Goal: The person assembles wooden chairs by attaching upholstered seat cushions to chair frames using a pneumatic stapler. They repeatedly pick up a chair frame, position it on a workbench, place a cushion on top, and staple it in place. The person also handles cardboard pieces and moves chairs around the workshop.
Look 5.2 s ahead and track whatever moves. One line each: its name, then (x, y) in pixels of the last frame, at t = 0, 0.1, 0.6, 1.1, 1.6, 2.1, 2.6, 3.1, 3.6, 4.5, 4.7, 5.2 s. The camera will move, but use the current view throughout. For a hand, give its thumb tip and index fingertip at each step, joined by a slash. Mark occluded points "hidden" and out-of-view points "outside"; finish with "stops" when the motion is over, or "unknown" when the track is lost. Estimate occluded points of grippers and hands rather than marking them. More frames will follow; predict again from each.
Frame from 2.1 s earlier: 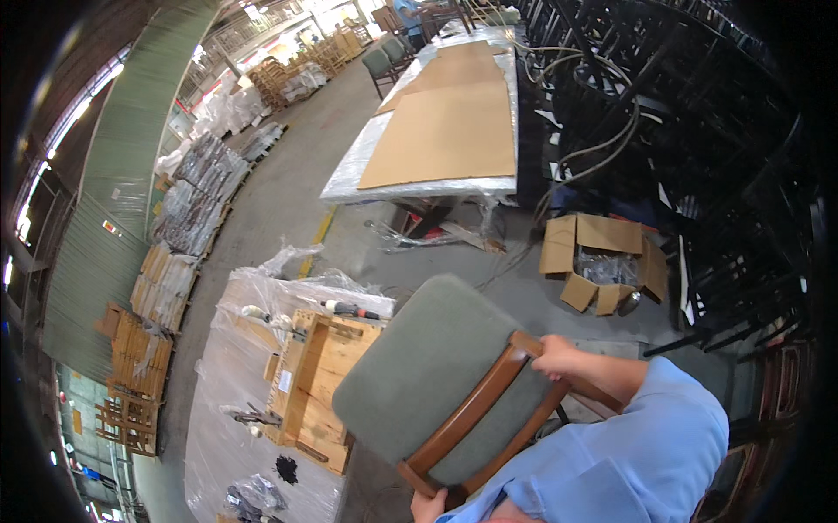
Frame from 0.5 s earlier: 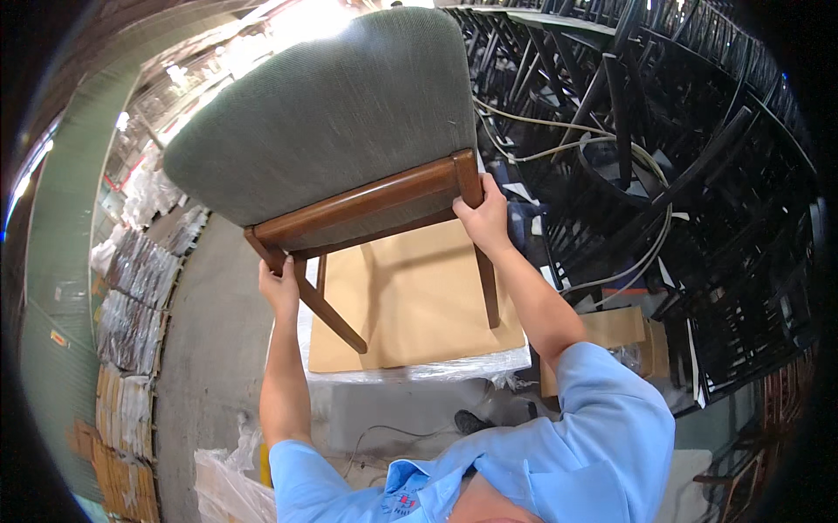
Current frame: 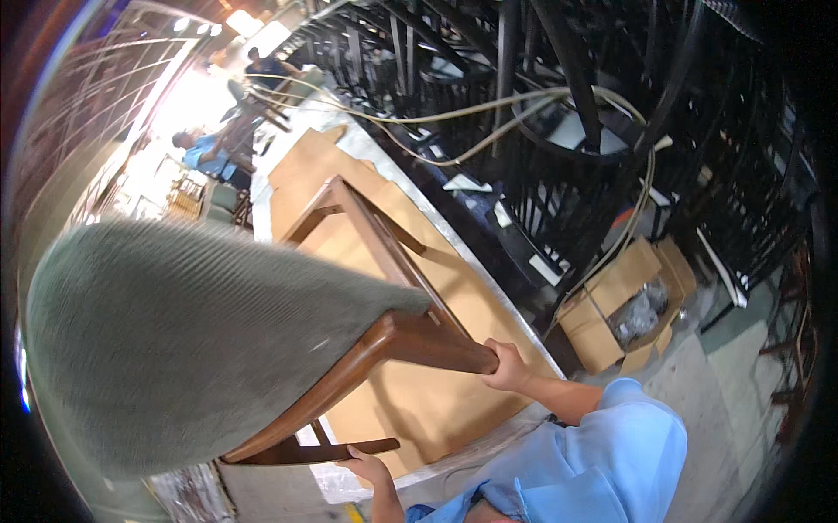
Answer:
wooden chair with green upholstery: (295, 333) (298, 326) (277, 279) (234, 160) (234, 160) (234, 160) (234, 160) hidden hidden hidden hidden hidden
left hand: (347, 446)/(330, 457) (348, 435)/(323, 448) (465, 398)/(440, 387) (471, 390)/(446, 378) (467, 390)/(443, 382) (562, 471)/(549, 471) outside outside (677, 505)/(678, 496) (719, 492)/(716, 485) (740, 477)/(736, 473) unknown
right hand: (474, 371)/(479, 358) (464, 363)/(471, 350) (427, 318)/(436, 303) (368, 256)/(371, 228) (455, 370)/(445, 347) (458, 361)/(442, 344) outside unknown

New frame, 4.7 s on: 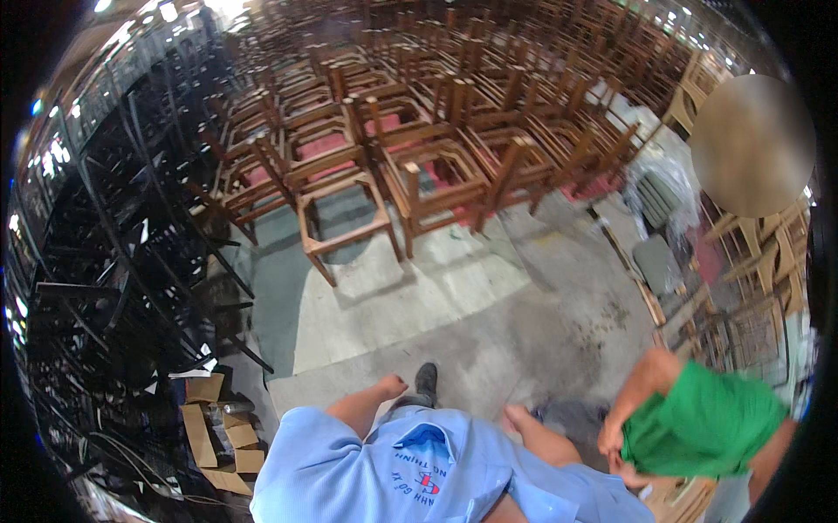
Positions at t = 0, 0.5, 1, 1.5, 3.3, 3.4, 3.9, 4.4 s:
left hand: (405, 388)/(401, 390) (382, 305)/(379, 310) (370, 269)/(368, 276) (419, 263)/(414, 265) (619, 248)/(615, 246) (627, 256)/(617, 256) (632, 250)/(620, 252) (651, 247)/(644, 252)
right hand: (501, 405)/(501, 411) (491, 349)/(492, 348) (491, 244)/(490, 249) (472, 343)/(475, 344) (611, 266)/(608, 290) (605, 265)/(602, 288) stops

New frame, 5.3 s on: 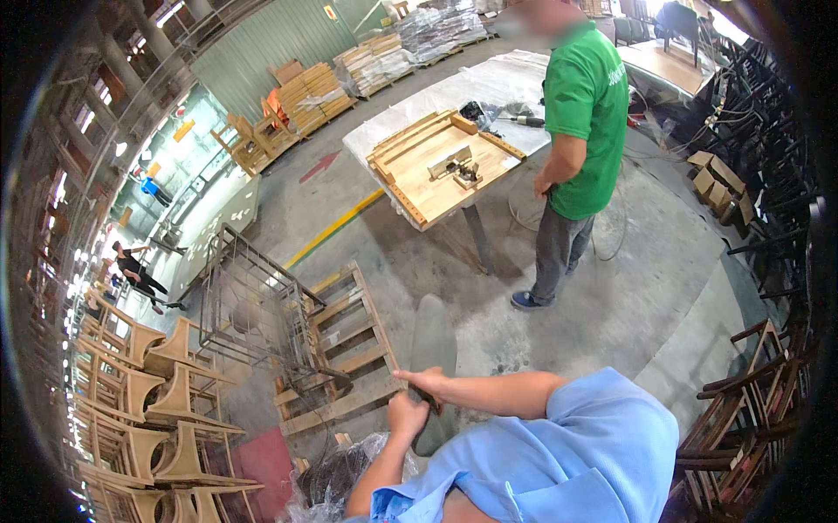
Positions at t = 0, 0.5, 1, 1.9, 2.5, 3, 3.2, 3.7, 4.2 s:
grey-green seat cushion: (432, 366) (408, 251) (429, 161) (383, 145) stops
left hand: (426, 402)/(414, 401) (388, 299)/(383, 297) (388, 351)/(390, 353) (370, 378)/(370, 382) (527, 405)/(525, 400) (534, 313)/(526, 308) (569, 288)/(558, 290) (576, 264)/(571, 272) (616, 164)/(614, 168)
right hand: (396, 371)/(426, 381) (443, 245)/(438, 248) (456, 165)/(458, 167) (491, 457)/(489, 461) (577, 464)/(571, 464) (617, 434)/(610, 437) (644, 383)/(638, 389) (687, 243)/(685, 251) (663, 175)/(663, 181)

